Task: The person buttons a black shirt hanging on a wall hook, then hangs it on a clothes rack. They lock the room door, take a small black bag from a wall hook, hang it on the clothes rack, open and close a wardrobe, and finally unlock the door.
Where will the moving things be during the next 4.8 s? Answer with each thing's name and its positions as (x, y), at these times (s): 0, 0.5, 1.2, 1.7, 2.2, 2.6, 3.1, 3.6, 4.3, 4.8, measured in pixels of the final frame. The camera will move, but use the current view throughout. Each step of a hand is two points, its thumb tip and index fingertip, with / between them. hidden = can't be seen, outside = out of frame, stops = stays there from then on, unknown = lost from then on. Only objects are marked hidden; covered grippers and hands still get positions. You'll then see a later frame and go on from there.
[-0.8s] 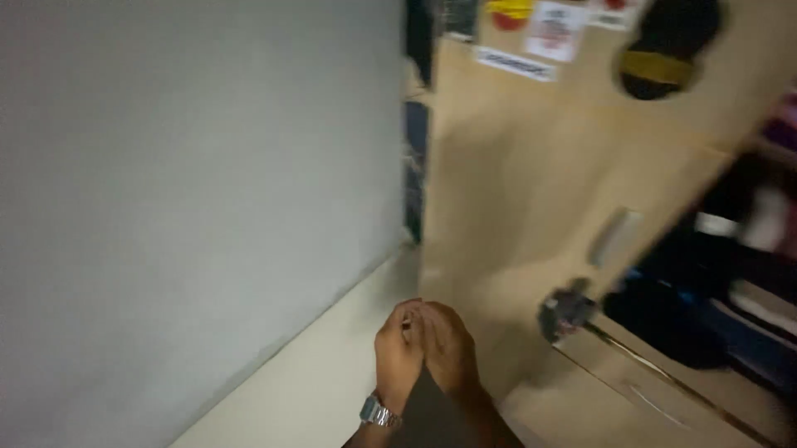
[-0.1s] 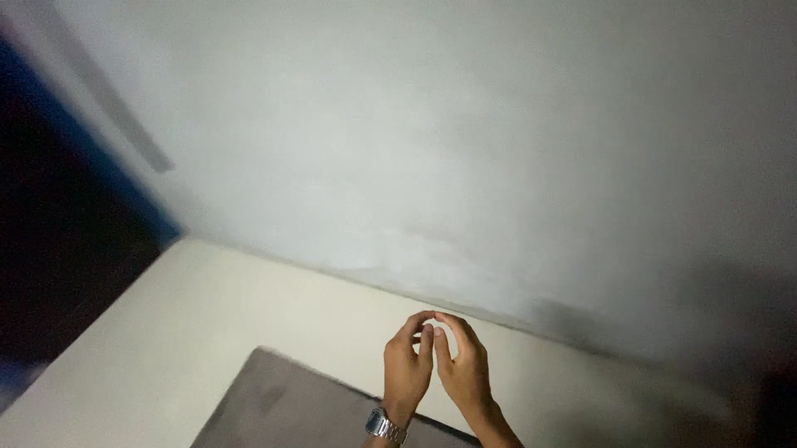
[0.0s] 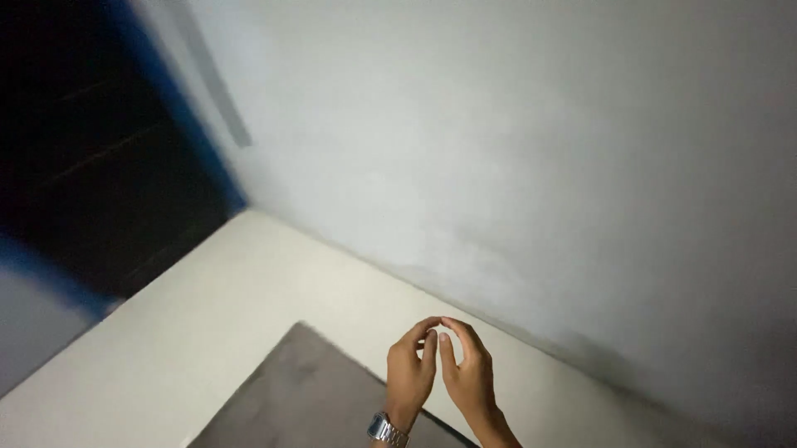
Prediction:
black door with silver handle: (77, 131) (77, 131) (77, 131) (77, 131) (77, 131) (77, 131) (77, 131) (77, 131) (60, 72) (63, 75)
left hand: (431, 332)/(445, 321) (322, 357)/(323, 338) (225, 411)/(222, 389) (157, 362)/(162, 343) (92, 278)/(104, 267) (53, 238)/(66, 231) outside/(2, 184) outside outside outside
right hand: (445, 337)/(442, 320) (334, 352)/(323, 337) (236, 401)/(224, 387) (173, 356)/(163, 343) (115, 277)/(106, 275) (77, 239)/(70, 238) (13, 193)/(9, 188) outside outside outside

